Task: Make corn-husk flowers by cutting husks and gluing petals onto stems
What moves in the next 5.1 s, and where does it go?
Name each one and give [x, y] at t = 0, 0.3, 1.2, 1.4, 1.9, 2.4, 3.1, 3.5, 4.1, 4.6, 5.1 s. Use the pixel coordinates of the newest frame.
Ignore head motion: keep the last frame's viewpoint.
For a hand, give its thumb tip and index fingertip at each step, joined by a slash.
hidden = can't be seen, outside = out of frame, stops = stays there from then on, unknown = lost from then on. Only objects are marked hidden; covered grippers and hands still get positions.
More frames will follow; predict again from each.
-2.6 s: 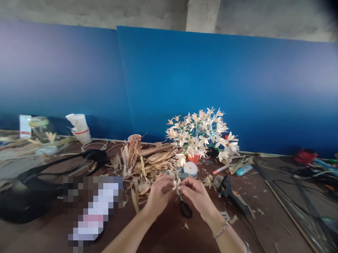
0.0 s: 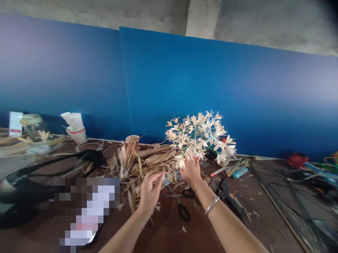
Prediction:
left hand: [163, 176]/[166, 173] [163, 177]/[166, 175] [163, 177]/[164, 176] [161, 175]/[161, 177] [159, 174]/[161, 171] [162, 175]/[161, 177] [167, 182]/[173, 178] [164, 185]/[171, 180] [158, 180]/[163, 175] [165, 184]/[172, 180] [178, 193]/[188, 188]
right hand: [182, 168]/[181, 165] [185, 165]/[184, 167] [204, 169]/[200, 168] [196, 180]/[192, 180] [209, 182]/[206, 182] [200, 167]/[199, 168] [193, 172]/[193, 161] [196, 170]/[193, 163] [215, 184]/[206, 174] [221, 179]/[211, 173] [216, 196]/[208, 193]

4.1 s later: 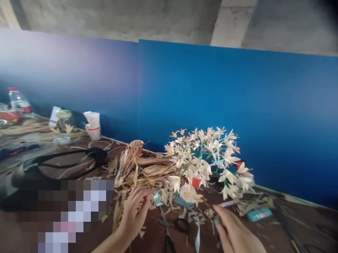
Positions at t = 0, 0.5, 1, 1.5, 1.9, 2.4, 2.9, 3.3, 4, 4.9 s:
black-handled scissors: [170, 228] [170, 228] [170, 228] [170, 227] [173, 225] [183, 237] [168, 227] [167, 228] [169, 227] [150, 174]
bunch of dried corn husks: [128, 163] [128, 163] [128, 163] [128, 163] [128, 163] [128, 163] [128, 163] [128, 161] hidden [141, 162]
left hand: [149, 197]/[156, 193] [156, 205]/[164, 202] [168, 221]/[180, 219] [142, 182]/[143, 185] [142, 177]/[146, 177] [146, 175]/[148, 176] [134, 164]/[135, 165] [128, 156]/[129, 158] unknown
right hand: [218, 223]/[207, 205] [225, 223]/[213, 208] [214, 245]/[204, 236] [181, 239]/[173, 225] [182, 237]/[173, 214] [185, 252]/[182, 233] [170, 234]/[162, 227] [169, 234]/[162, 227] [172, 237]/[164, 227] [142, 175]/[149, 170]

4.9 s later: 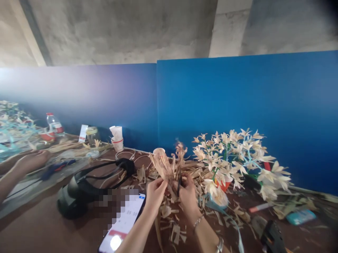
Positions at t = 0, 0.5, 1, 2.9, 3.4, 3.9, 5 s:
black-handled scissors: [180, 180] [178, 180] [182, 180] [199, 205] [208, 215] [207, 217] [202, 214]
bunch of dried corn husks: [169, 169] [171, 165] [172, 169] hidden [148, 165] [142, 174] [142, 174]
right hand: [173, 181]/[178, 176] [173, 180]/[178, 174] [177, 179]/[182, 174] [204, 208]/[201, 204] [219, 224]/[215, 222] [216, 225]/[213, 222] [207, 219]/[206, 217]

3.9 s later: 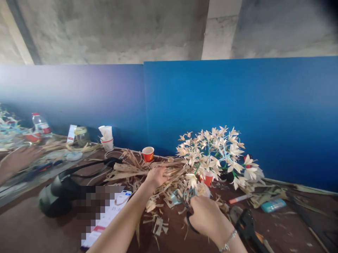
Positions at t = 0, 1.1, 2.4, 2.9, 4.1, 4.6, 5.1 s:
black-handled scissors: [187, 208] [184, 205] [184, 204] [179, 191] [174, 193] [179, 188] [174, 194]
long pale corn-husk strip: hidden [165, 166] [164, 165] [157, 162] [155, 171] [158, 178] [156, 178]
left hand: [167, 174]/[167, 168] [161, 166]/[161, 164] [160, 158]/[159, 156] [144, 159]/[143, 156] [168, 183]/[166, 180] [168, 187]/[169, 186] [163, 182]/[163, 181]
right hand: [194, 214]/[193, 212] [187, 210]/[187, 208] [186, 208]/[187, 206] [171, 191]/[172, 190] [163, 188]/[165, 189] [171, 185]/[171, 190] [167, 191]/[169, 193]

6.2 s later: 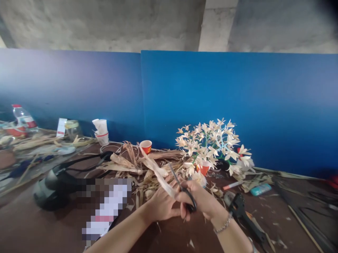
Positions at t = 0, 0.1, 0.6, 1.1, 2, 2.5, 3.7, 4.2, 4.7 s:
black-handled scissors: [183, 190] [182, 202] [194, 202] [188, 208] [191, 205] [193, 205] [186, 210] stops
long pale corn-husk strip: [159, 176] [157, 189] [176, 180] [175, 186] [173, 184] [176, 181] [172, 177] stops
broad torn corn-husk piece: [158, 171] [151, 163] stops
left hand: [184, 207]/[185, 189] [180, 197]/[185, 185] [184, 196]/[186, 194] [175, 182]/[176, 189] [186, 193]/[184, 200] [184, 192]/[181, 198] [179, 186]/[179, 192] [177, 184]/[179, 193] [175, 182]/[175, 186]
right hand: [174, 198]/[174, 198] [176, 212]/[175, 213] [183, 201]/[187, 209] [179, 210]/[178, 211] [182, 202]/[182, 205] [184, 202]/[186, 210] [177, 211]/[180, 218] [176, 212]/[180, 219] [175, 215]/[180, 220]

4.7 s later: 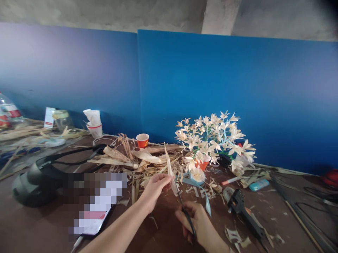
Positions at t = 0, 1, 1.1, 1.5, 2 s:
right hand: [173, 211]/[177, 216] [172, 216]/[177, 221] [171, 216]/[177, 222] [172, 215]/[178, 221] [172, 219]/[177, 225]

